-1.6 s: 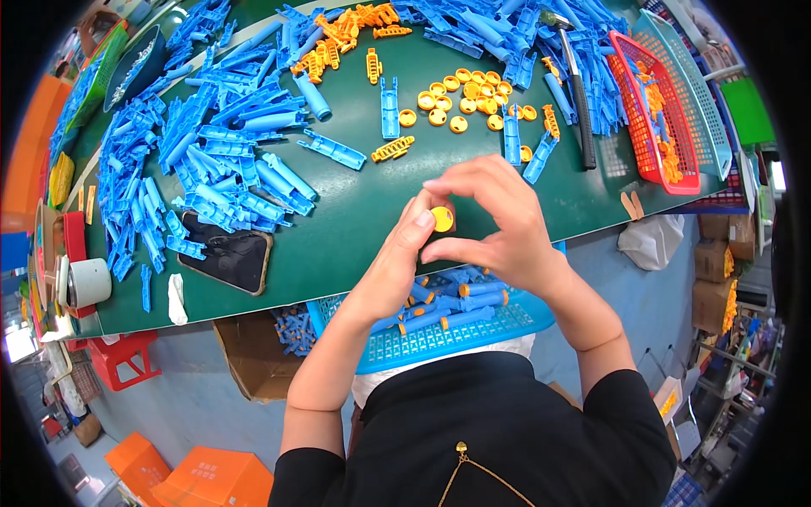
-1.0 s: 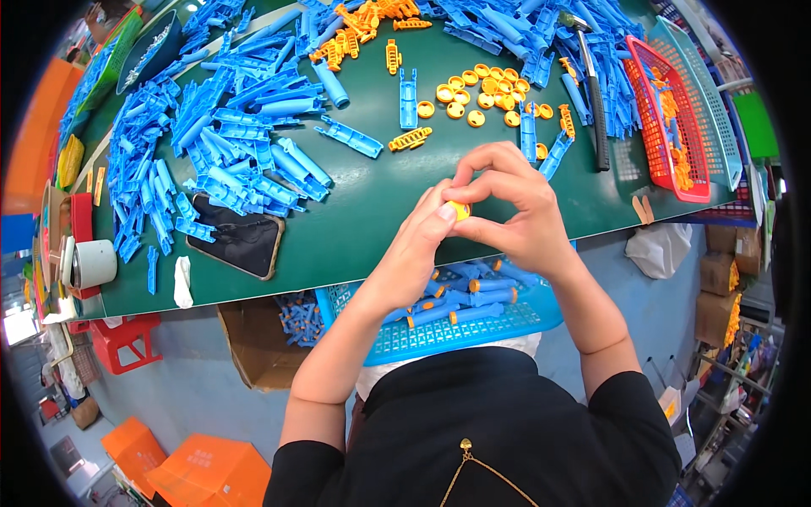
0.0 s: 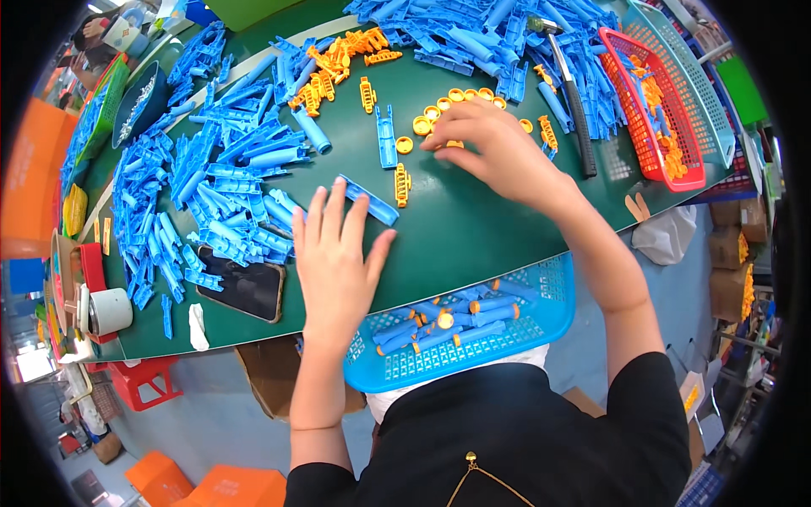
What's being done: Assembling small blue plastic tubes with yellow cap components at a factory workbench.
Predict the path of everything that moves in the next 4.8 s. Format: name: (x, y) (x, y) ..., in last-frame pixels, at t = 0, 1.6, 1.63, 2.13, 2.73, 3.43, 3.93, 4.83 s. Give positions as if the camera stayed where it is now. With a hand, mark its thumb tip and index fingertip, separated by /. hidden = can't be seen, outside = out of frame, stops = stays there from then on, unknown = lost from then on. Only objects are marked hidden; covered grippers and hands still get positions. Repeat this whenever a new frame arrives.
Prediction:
blue half-tube shell: (369, 200) (404, 241) (405, 241) (406, 237) (407, 242) (422, 249) (464, 256) (384, 217)
yellow ribbed insert: (402, 185) (410, 216) (405, 208) (427, 214) (398, 241) (423, 258) (463, 266) (392, 221)
blue half-tube shell: (505, 150) (505, 150) (505, 150) (505, 150) (505, 150) (505, 150) (497, 151) (464, 194)
left hand: (380, 232)/(359, 199) (414, 271)/(395, 203) (414, 271)/(395, 203) (416, 269)/(393, 195) (419, 266)/(389, 191) (422, 287)/(405, 236) (443, 272)/(432, 259) (349, 201)/(388, 177)
right hand: (439, 164)/(433, 152) (432, 217)/(427, 201) (430, 215)/(425, 200) (443, 193)/(447, 183) (410, 224)/(408, 213) (426, 271)/(419, 254) (519, 159)/(498, 149) (473, 206)/(461, 176)

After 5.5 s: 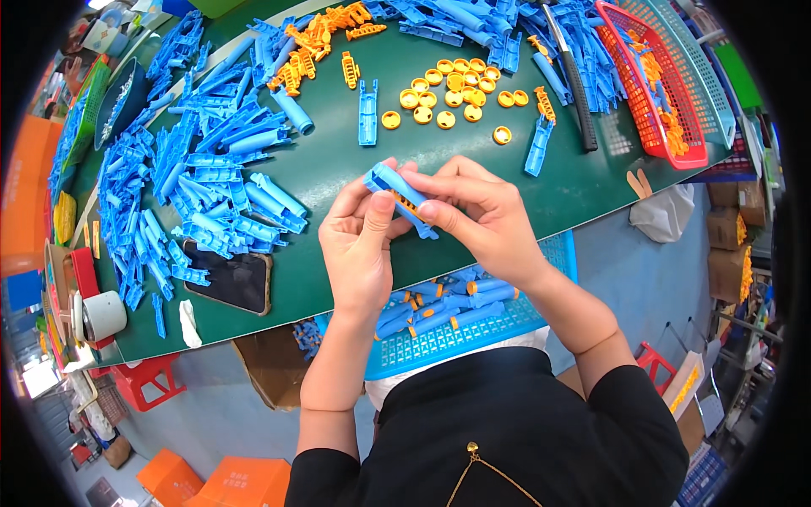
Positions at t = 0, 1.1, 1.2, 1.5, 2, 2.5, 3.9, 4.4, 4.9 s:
blue half-tube shell: (398, 205) (396, 225) (394, 225) (397, 220) (424, 229) (424, 208) (428, 220) (433, 221) (439, 247)
yellow ribbed insert: (405, 203) (405, 212) (405, 212) (404, 215) (426, 221) (429, 203) hidden hidden hidden
blue half-tube shell: (405, 191) (397, 218) (395, 218) (398, 207) (418, 221) (438, 202) (435, 216) (440, 235) (445, 256)
yellow round cap: (502, 134) (502, 134) (502, 134) (502, 134) (502, 134) (502, 134) (499, 141) (441, 219) (444, 223)
left hand: (381, 190)/(391, 165) (418, 235)/(377, 211) (416, 233)/(375, 209) (400, 229)/(373, 192) (429, 241)/(394, 217) (434, 219)/(453, 203) (450, 226)/(435, 208) (437, 230)/(432, 206) (432, 207)/(461, 202)
right hand: (423, 213)/(406, 174) (432, 216)/(425, 187) (430, 220)/(424, 189) (423, 249)/(423, 199) (443, 222)/(439, 189) (445, 208)/(432, 185) (501, 143)/(497, 126) (451, 236)/(438, 203) (452, 233)/(444, 206)

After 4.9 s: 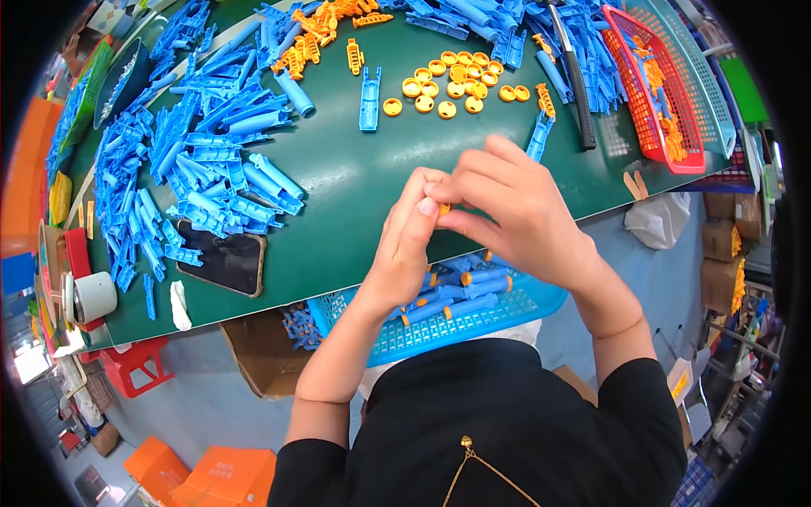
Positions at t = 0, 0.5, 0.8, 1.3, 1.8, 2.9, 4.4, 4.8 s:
blue half-tube shell: (436, 235) (442, 263) hidden hidden hidden hidden hidden hidden
blue half-tube shell: (441, 242) (446, 263) hidden hidden hidden hidden hidden hidden
yellow round cap: (444, 207) (453, 237) hidden hidden hidden hidden hidden hidden
blue half-tube shell: (369, 100) (369, 100) (362, 140) (383, 183) (520, 148) stops
yellow ribbed insert: (355, 56) (355, 56) (362, 59) (439, 177) (435, 180) (438, 214) (395, 258) (414, 213)
blue half-tube shell: hidden hidden hidden hidden hidden (334, 181) (389, 260) (411, 197)
left hand: (431, 192)/(460, 191) (403, 155)/(393, 123) (382, 173)/(377, 142) (397, 212)/(362, 142) (396, 191)/(373, 133) (361, 206)/(307, 143) (408, 265)/(396, 244) (409, 197)/(436, 181)
right hand: (449, 221)/(443, 192) (457, 211)/(454, 193) (372, 49)/(353, 48) (441, 162)/(446, 158) (450, 171)/(459, 164) (447, 202)/(451, 193) (429, 243)/(427, 235) (433, 21)/(440, 15)

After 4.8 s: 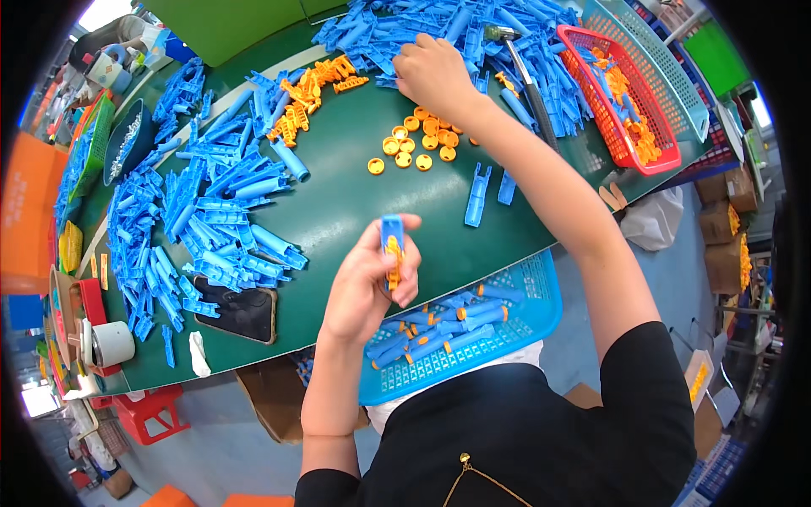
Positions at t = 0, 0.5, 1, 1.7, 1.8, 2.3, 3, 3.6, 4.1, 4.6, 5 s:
yellow ribbed insert: (394, 261) (363, 249) (377, 249) (381, 246) (383, 246) (389, 243) (399, 238) (391, 254) hidden hidden hidden
blue half-tube shell: (393, 247) (356, 246) (368, 244) (376, 249) (379, 252) (376, 260) (387, 251) (390, 251) (372, 270) (380, 263) (374, 262)
blue half-tube shell: hidden (411, 200) (414, 197) (381, 237) (383, 242) (375, 253) (393, 248) (384, 248) (376, 266) (381, 258) (375, 257)
yellow round cap: (423, 162) (423, 162) (423, 162) (423, 162) (423, 162) (423, 162) (423, 162) (423, 162) (417, 210) (382, 258) (383, 259)
left hand: (390, 248)/(414, 230) (326, 238)/(344, 212) (343, 238)/(350, 211) (367, 244)/(363, 225) (372, 243)/(364, 222) (369, 268)/(340, 247) (390, 256)/(391, 241) (403, 257)/(383, 228) (399, 264)/(377, 258) (401, 255)/(382, 246) (386, 278)/(379, 244)
right hand: (399, 78)/(404, 70) (439, 243)/(407, 233) (438, 217)/(424, 196) (400, 255)/(382, 227) (401, 257)/(382, 231) (397, 276)/(392, 244) (416, 248)/(408, 226) (422, 196)/(422, 181) (425, 219)/(429, 196) (392, 282)/(391, 247) (388, 276)/(387, 246)

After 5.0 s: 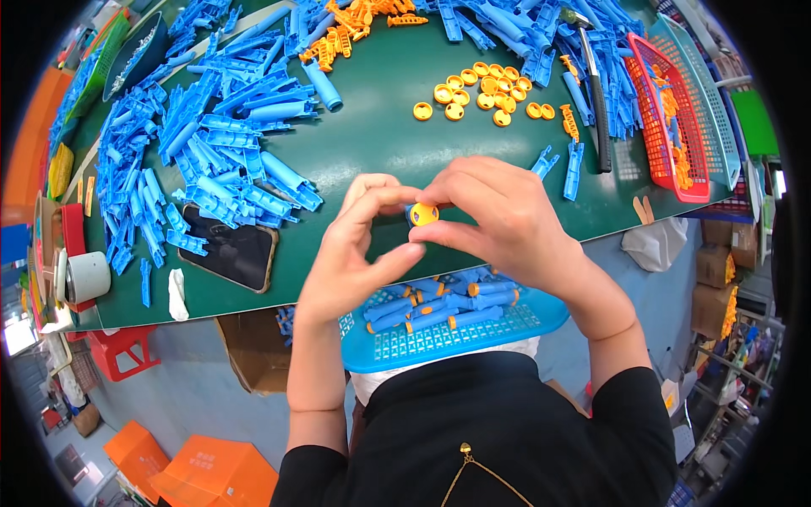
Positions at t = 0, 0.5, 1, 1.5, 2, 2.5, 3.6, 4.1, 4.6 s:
blue half-tube shell: (412, 215) (461, 241) (500, 262) hidden hidden hidden hidden hidden hidden
blue half-tube shell: (414, 210) (465, 238) (505, 262) hidden hidden hidden hidden hidden hidden
yellow round cap: (424, 214) (429, 212) (500, 233) hidden hidden hidden hidden hidden hidden
blue half-tube shell: hidden hidden hidden (316, 168) (361, 201) (346, 190) (421, 206) (428, 210) (442, 272)
blue half-tube shell: hidden hidden hidden hidden (346, 213) hidden hidden hidden (359, 186)
yellow ribbed insert: hidden hidden hidden (354, 35) (372, 111) (447, 183) (421, 206) (419, 210) (441, 279)
left hand: (423, 237)/(418, 196) (417, 197)/(453, 198) (255, 198)/(287, 165) (291, 180)/(299, 163) (326, 211)/(334, 200) (358, 200)/(338, 157) (423, 241)/(413, 150) (439, 246)/(425, 164) (441, 288)/(453, 261)
right hand: (425, 235)/(434, 200) (428, 226)/(445, 204) (498, 254)/(496, 232) (362, 43)/(355, 36) (401, 106)/(399, 95) (451, 178)/(453, 170) (426, 187)/(430, 179) (426, 246)/(409, 203) (527, 186)/(519, 176)

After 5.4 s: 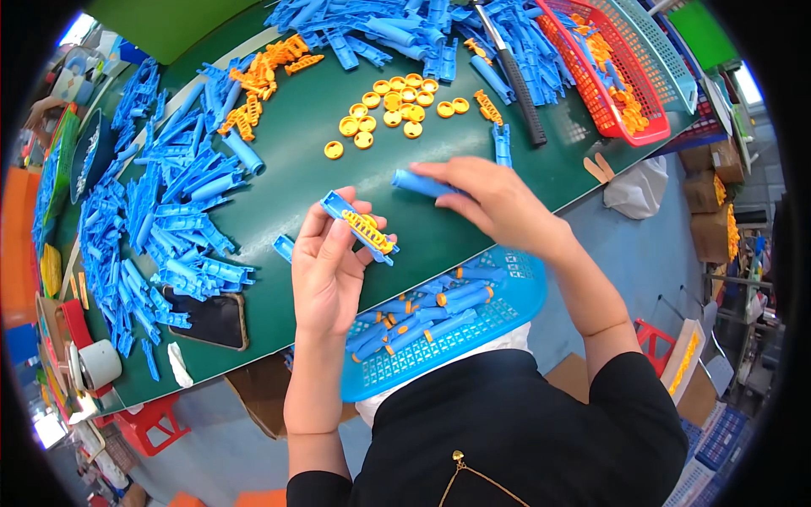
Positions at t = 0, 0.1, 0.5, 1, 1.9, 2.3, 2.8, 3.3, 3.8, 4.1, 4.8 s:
blue half-tube shell: (428, 186) (417, 186) (372, 208) (362, 220) (355, 246) (343, 234) (354, 258) (349, 275) (342, 251) (382, 240) hidden
blue half-tube shell: (357, 227) (355, 228) (369, 232) (365, 231) (368, 253) (352, 243) (371, 264) (355, 265) (352, 239) (390, 238) (386, 233)
blue half-tube shell: (285, 248) (285, 248) (285, 248) (285, 248) (285, 248) (285, 248) (285, 248) (285, 248) (285, 248) (313, 298) (285, 299)
yellow ribbed insert: (366, 231) (363, 233) (381, 230) (374, 228) (364, 238) (359, 243) (379, 255) (364, 259) (365, 237) hidden hidden
yellow round cap: (412, 129) (412, 129) (412, 129) (412, 129) (412, 129) (412, 129) (412, 129) (412, 129) (420, 169) (408, 216) (391, 231)
left hand: (334, 220)/(346, 186) (332, 223)/(335, 186) (360, 228)/(343, 188) (362, 231)/(342, 191) (370, 268)/(317, 249) (347, 257)/(309, 226) (389, 272)/(340, 264) (398, 272)/(351, 261) (384, 248)/(347, 217) (397, 240)/(392, 217) (390, 245)/(395, 208)
right hand: (451, 199)/(423, 177) (439, 210)/(408, 180) (404, 230)/(387, 194) (395, 239)/(377, 206) (399, 246)/(394, 213) (385, 272)/(377, 229) (396, 244)/(390, 220) (419, 180)/(406, 172) (428, 179)/(415, 160) (414, 227)/(401, 197) (406, 247)/(389, 219)

